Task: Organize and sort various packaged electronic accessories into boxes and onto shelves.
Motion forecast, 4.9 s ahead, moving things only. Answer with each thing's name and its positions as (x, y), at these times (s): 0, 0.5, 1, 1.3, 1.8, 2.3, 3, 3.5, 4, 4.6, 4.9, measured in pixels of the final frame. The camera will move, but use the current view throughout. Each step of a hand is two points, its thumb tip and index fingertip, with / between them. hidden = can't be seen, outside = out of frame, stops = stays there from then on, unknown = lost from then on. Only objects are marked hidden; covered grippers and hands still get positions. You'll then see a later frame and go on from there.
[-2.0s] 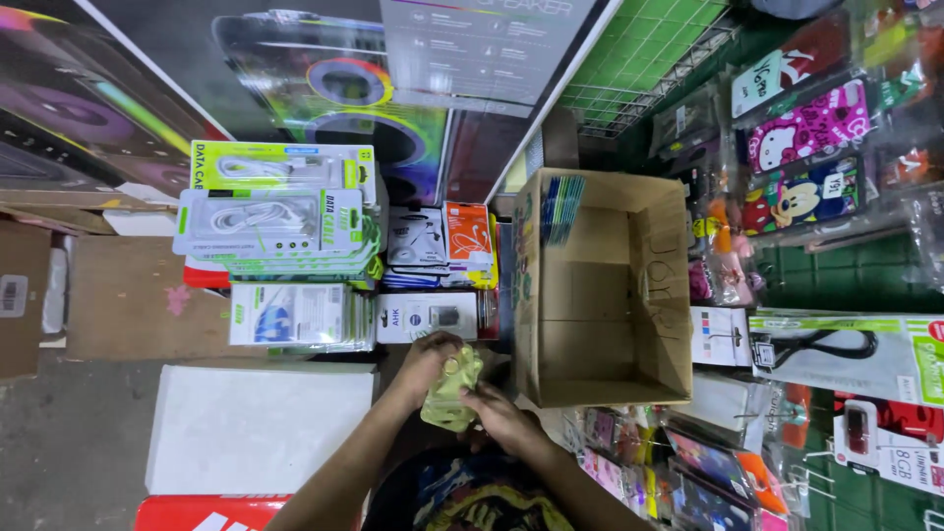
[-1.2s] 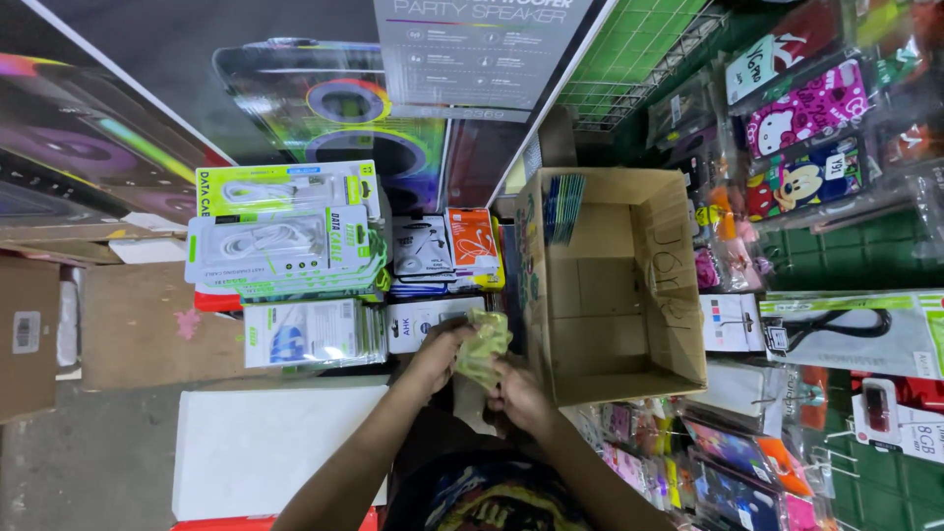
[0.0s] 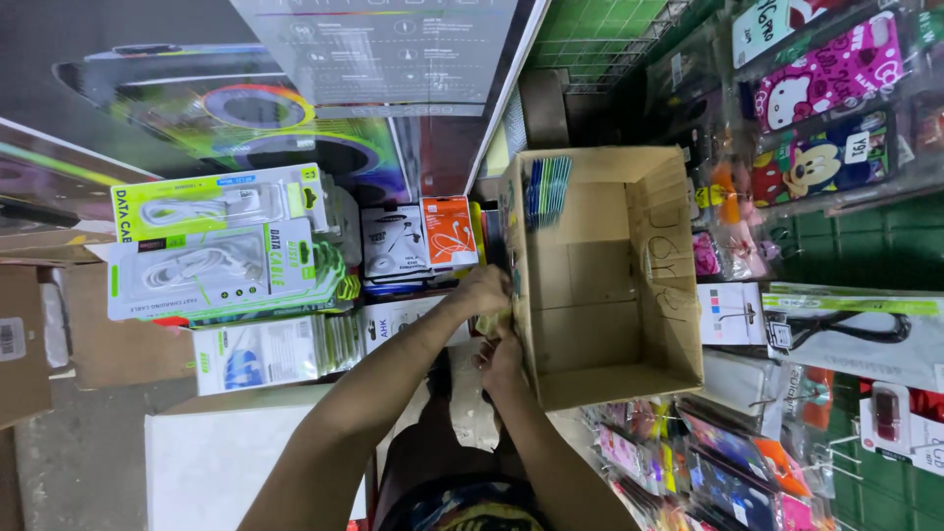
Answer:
left hand: (507, 301)/(508, 296) (498, 312)/(512, 296) (497, 303)/(497, 297) (501, 307)/(497, 301) (506, 316)/(498, 304) (505, 319)/(500, 305) (496, 301)/(499, 265) (500, 298)/(492, 253) (513, 291)/(507, 259) (599, 285)/(571, 244) (583, 256)/(558, 207)
right hand: (501, 318)/(493, 336) (501, 325)/(499, 327) (504, 323)/(499, 328) (512, 320)/(499, 315) (516, 317)/(502, 311) (508, 322)/(496, 321) (501, 371)/(490, 359) (510, 382)/(501, 372) (529, 357)/(520, 342) (604, 273)/(597, 258) (580, 199)/(575, 192)

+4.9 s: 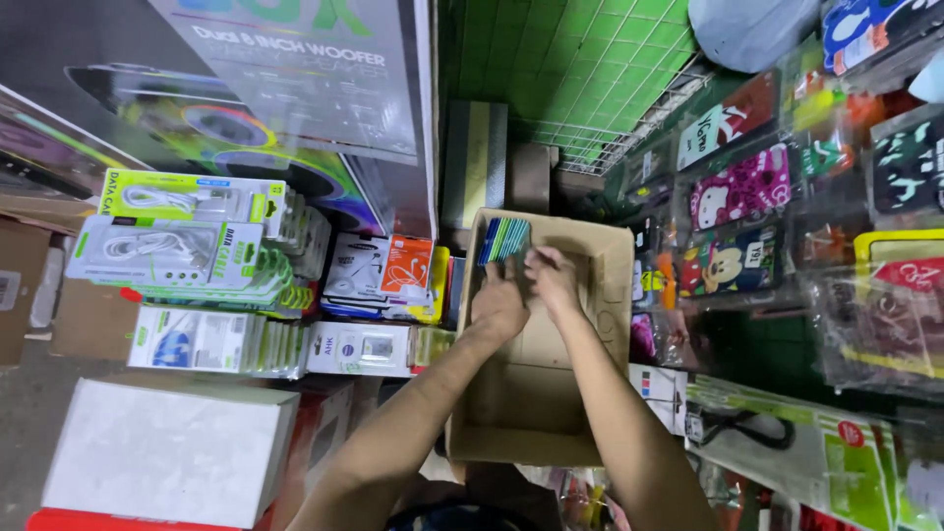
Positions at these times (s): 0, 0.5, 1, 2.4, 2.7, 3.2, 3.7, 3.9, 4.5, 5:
teal screen protector pack: hidden (534, 240) (544, 265) (219, 371) (182, 339) (191, 332) (199, 326) (195, 324) (160, 344) (58, 392)
left hand: (519, 304)/(505, 254) (538, 303)/(531, 256) (538, 299)/(529, 280) (154, 374)/(145, 352) (110, 337)/(103, 316) (118, 334)/(119, 312) (129, 326)/(143, 304) (118, 316)/(137, 303) (50, 329)/(87, 316) outside/(5, 341)
right hand: (530, 252)/(529, 245) (536, 245)/(537, 249) (549, 274)/(552, 273) (293, 364)/(299, 346) (251, 332)/(260, 320) (260, 325)/(270, 312) (261, 321)/(269, 310) (264, 321)/(273, 310) (242, 358)/(248, 351) (162, 435)/(141, 435)

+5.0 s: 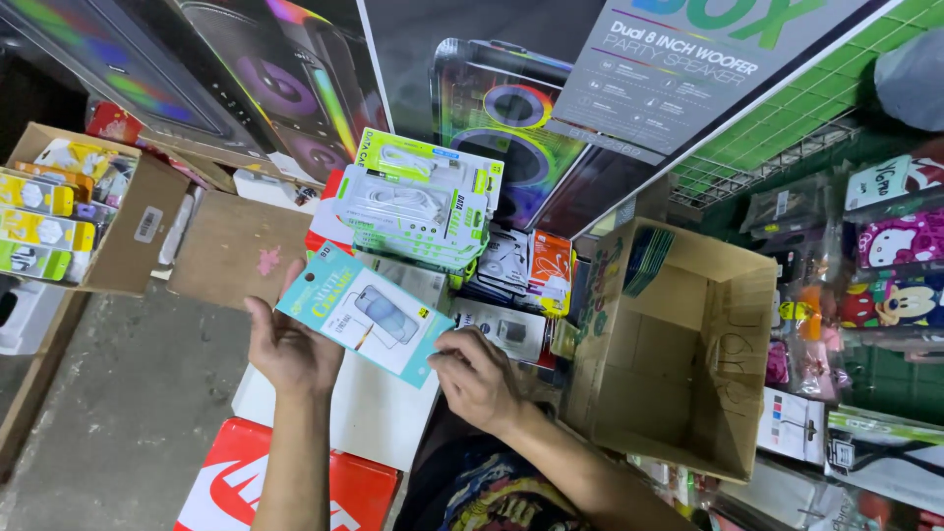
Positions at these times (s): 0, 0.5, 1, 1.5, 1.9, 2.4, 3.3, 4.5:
teal screen protector pack: (366, 313) (385, 306) (385, 281) (379, 276) stops
left hand: (245, 300)/(304, 264) (327, 290)/(321, 269) (335, 271)/(326, 252) (319, 269)/(319, 260) (309, 273)/(303, 264) (573, 315)/(575, 309) (662, 297)/(652, 260) (664, 301)/(659, 300)
right hand: (438, 366)/(433, 361) (442, 327)/(451, 296) (434, 293)/(449, 272) (434, 290)/(442, 274) (470, 299)/(472, 287) (588, 329)/(586, 319) (656, 306)/(652, 296) (675, 332)/(677, 328)

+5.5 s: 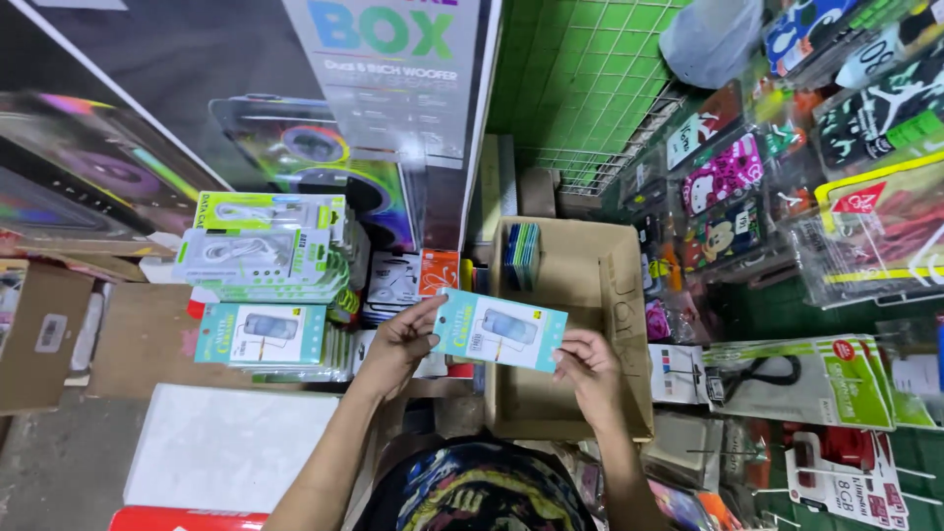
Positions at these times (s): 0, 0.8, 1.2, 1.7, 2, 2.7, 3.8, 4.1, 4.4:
teal screen protector pack: (500, 330) (317, 350) (246, 339) (258, 336) (253, 337) (239, 340) (247, 340) stops
left hand: (437, 344)/(446, 303) (252, 366)/(242, 345) (181, 358)/(168, 343) (200, 348)/(188, 340) (196, 348)/(187, 338) stops
right hand: (555, 353)/(559, 338) (383, 349)/(383, 342) (305, 343)/(308, 329) (312, 341)/(322, 318) (298, 355)/(302, 336) (272, 394)/(279, 375) (285, 377)/(303, 362) stops

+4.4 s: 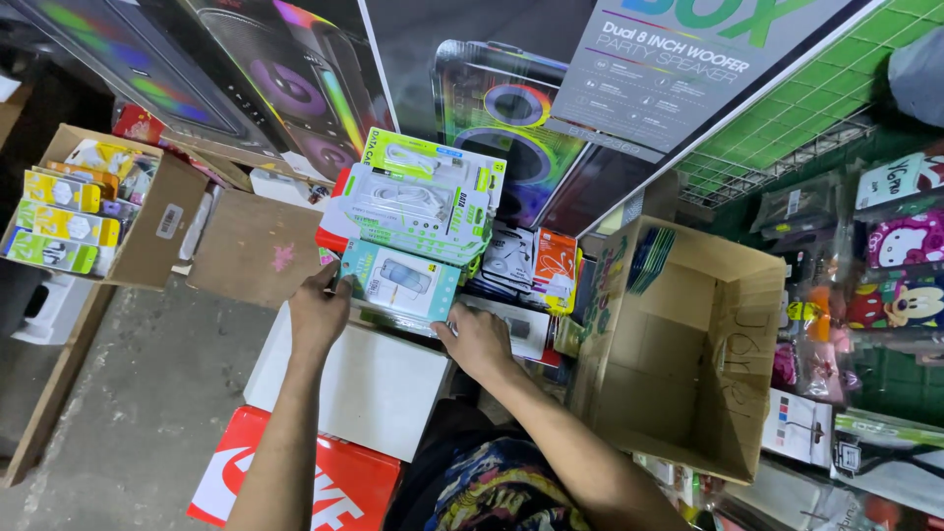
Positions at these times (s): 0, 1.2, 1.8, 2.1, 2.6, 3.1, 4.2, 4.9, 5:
teal screen protector pack: (400, 282) (370, 284) (370, 284) (370, 284) (370, 284) (370, 284) (370, 284) hidden hidden
teal screen protector pack with purple phone picture: hidden hidden (687, 259) (676, 276) (678, 301) (660, 338) (482, 318) (387, 280) (386, 282)
left hand: (345, 280)/(335, 261) (668, 284)/(665, 281) (692, 282)/(671, 273) (691, 293)/(668, 263) (674, 301)/(674, 276) (618, 314)/(625, 300) (417, 304)/(412, 279) (331, 272)/(322, 256) (331, 273)/(321, 255)
right hand: (433, 326)/(447, 318) (651, 320)/(643, 313) (657, 289)/(641, 281) (665, 297)/(643, 290) (675, 339)/(677, 333) (702, 371)/(706, 357) (554, 341)/(548, 324) (437, 294)/(444, 288) (435, 295)/(442, 289)

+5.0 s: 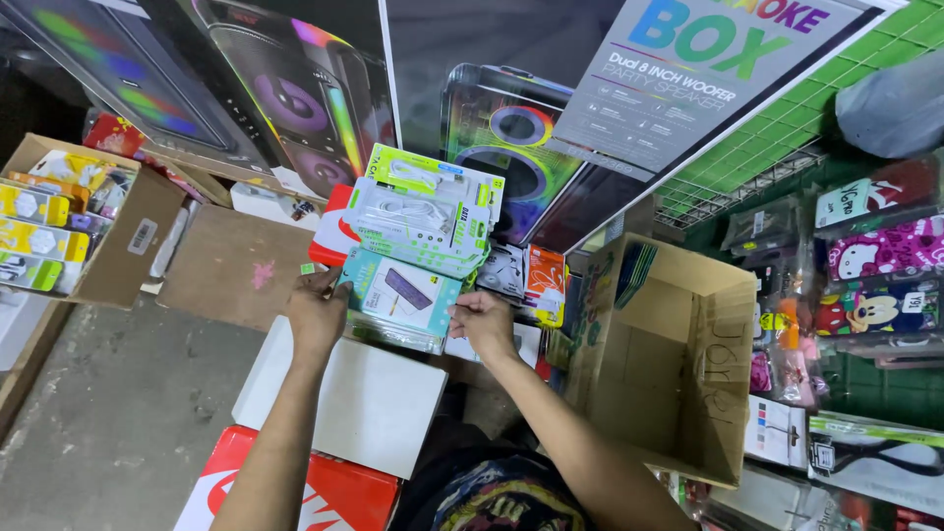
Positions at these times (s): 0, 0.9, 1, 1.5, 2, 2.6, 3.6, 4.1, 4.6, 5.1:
left hand: (348, 284)/(337, 267) (358, 302)/(324, 243) (360, 333)/(355, 244) (346, 331)/(367, 245) (345, 330)/(364, 250) (356, 324)/(359, 265) (668, 307)/(648, 284) (681, 301)/(656, 269) (669, 294)/(662, 280) (675, 314)/(666, 289)
right hand: (450, 307)/(455, 301) (429, 352)/(461, 280) (427, 360)/(452, 278) (437, 346)/(447, 284) (439, 343)/(446, 291) (512, 349)/(533, 318) (635, 316)/(640, 303) (626, 299)/(615, 297) (629, 301)/(613, 295) (641, 304)/(621, 293)

